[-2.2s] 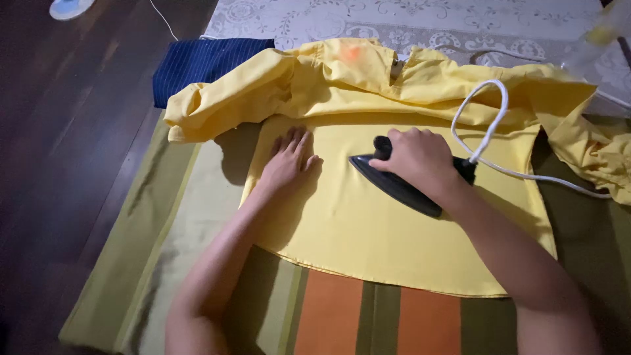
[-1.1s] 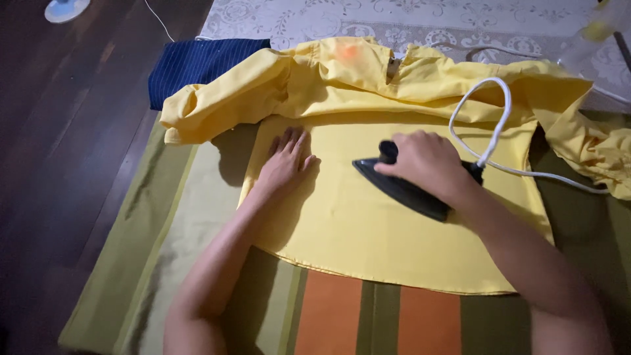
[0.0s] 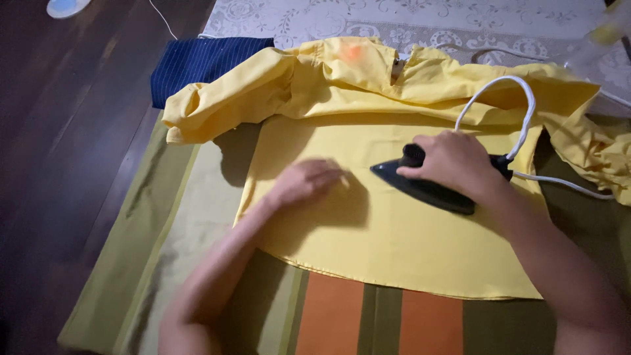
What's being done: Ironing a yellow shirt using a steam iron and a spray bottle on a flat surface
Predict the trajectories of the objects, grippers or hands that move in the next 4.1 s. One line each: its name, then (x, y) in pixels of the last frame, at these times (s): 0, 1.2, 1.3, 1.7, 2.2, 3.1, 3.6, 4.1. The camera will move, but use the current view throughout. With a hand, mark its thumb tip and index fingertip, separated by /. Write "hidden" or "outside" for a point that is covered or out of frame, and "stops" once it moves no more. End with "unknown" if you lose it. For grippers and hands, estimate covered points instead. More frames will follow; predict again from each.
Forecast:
black iron: (441, 180) (433, 178) (432, 178) (431, 176) (439, 200) (455, 196) (436, 154) (476, 219)
left hand: (331, 183)/(344, 174) (386, 300)/(419, 266) (386, 299)/(419, 265) (385, 300)/(419, 264) (384, 306)/(418, 283) stops
right hand: (399, 175)/(423, 154) (391, 172)/(415, 152) (391, 169)/(416, 151) (389, 167)/(414, 144) (398, 197)/(420, 179) (412, 192)/(432, 170) (396, 141)/(426, 122) (429, 207)/(456, 188)

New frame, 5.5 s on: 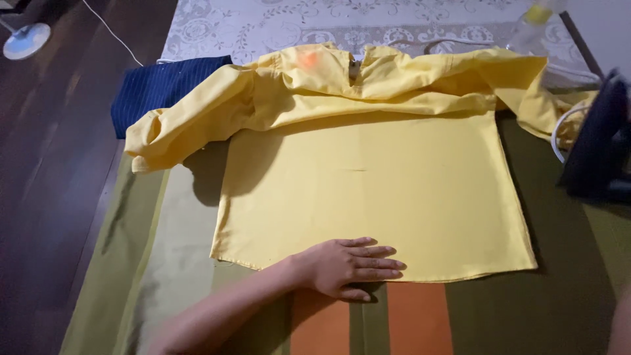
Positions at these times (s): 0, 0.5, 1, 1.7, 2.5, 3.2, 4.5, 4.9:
yellow shirt: (359, 160) (359, 160) (359, 160) (359, 157) (371, 171) (374, 216) (364, 203) (363, 199)
left hand: (369, 303)/(398, 273) (369, 304)/(399, 275) (363, 279)/(384, 263) (244, 163)/(224, 164) (207, 222)/(224, 184) (225, 287)/(248, 275) (286, 94)/(282, 78) (336, 131)/(330, 102)

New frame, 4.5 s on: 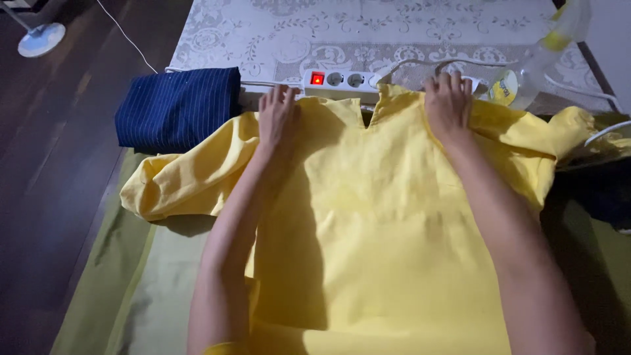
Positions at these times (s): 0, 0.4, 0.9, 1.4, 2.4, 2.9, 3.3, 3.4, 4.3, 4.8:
yellow shirt: (375, 222) (373, 217) (376, 218) (383, 232) (388, 232) (384, 236) (384, 236) (385, 239) (389, 241) (389, 242)
left hand: (300, 106)/(297, 91) (349, 147)/(345, 117) (350, 143)/(334, 111) (329, 137)/(327, 113) (378, 142)/(388, 115) (401, 136)/(396, 114) (426, 166)/(430, 143) (413, 159)/(415, 136) (455, 322)/(485, 295) (376, 218)/(376, 183)
right hand: (426, 89)/(429, 81) (347, 100)/(353, 95) (353, 85)/(360, 57) (321, 168)/(313, 140) (402, 141)/(404, 116) (440, 139)/(453, 115) (446, 181)/(451, 152) (464, 173)/(468, 146) (434, 195)/(432, 164) (427, 202)/(429, 167)

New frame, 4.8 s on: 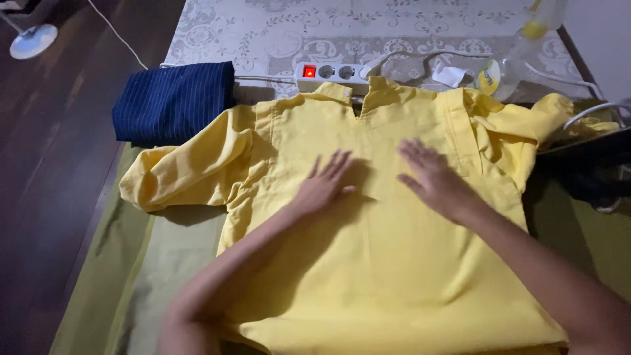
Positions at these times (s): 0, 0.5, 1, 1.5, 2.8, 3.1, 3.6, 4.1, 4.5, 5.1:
clear spray bottle with yellow label: (513, 56) (513, 56) (513, 56) (514, 57) (491, 218) (493, 221) (492, 221) (434, 203) (428, 199) (405, 185)
left hand: (357, 194)/(357, 161) (290, 176)/(287, 151) (315, 193)/(310, 163) (317, 195)/(312, 167) (318, 195)/(313, 166) (317, 196)/(314, 166) (317, 196)/(313, 166) (316, 194)/(313, 167) (315, 195)/(312, 166) (310, 188)/(301, 160)
right hand: (403, 177)/(406, 145) (433, 171)/(440, 143) (506, 60)/(555, 32) (517, 37)/(536, 10) (476, 166)/(467, 167) (480, 166)/(474, 170) (476, 169)/(469, 167) (401, 166)/(396, 156) (392, 158)/(390, 161) (366, 151)/(361, 144)

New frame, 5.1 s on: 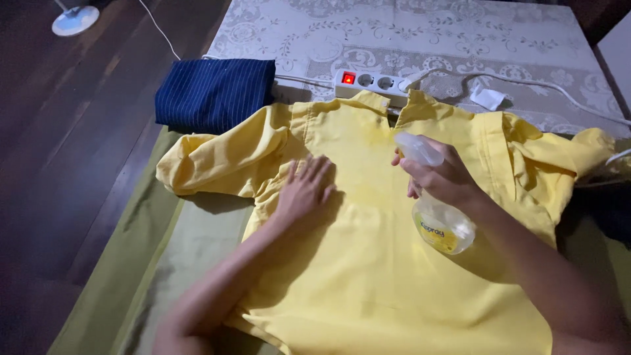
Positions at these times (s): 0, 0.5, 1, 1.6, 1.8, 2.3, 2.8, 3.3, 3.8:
clear spray bottle with yellow label: (438, 201) (425, 209) (432, 239) (501, 264) (517, 278) (547, 270) (566, 135) (582, 90) (561, 91)
left hand: (337, 192)/(332, 164) (287, 164)/(284, 142) (284, 162)/(287, 146) (284, 164)/(287, 147) (283, 164)/(287, 146) (286, 164)/(285, 146) stops
right hand: (403, 163)/(398, 155) (386, 171)/(381, 162) (391, 205)/(380, 201) (467, 220)/(455, 216) (477, 229)/(468, 225) (528, 219)/(517, 210) (581, 117)/(610, 95) (591, 72)/outside (574, 63)/(604, 56)

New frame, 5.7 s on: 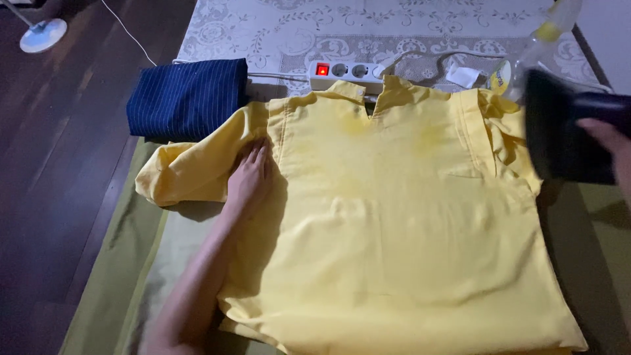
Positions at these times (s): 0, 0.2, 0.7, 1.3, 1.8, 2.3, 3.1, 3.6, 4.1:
black iron: hidden (485, 166) (430, 169) (423, 165) (420, 168) (418, 187) (416, 190) (417, 152) (417, 156)
left hand: (268, 162)/(265, 144) (267, 162)/(264, 145) (268, 163)/(265, 145) (267, 161)/(263, 140) (320, 189)/(316, 159) stops

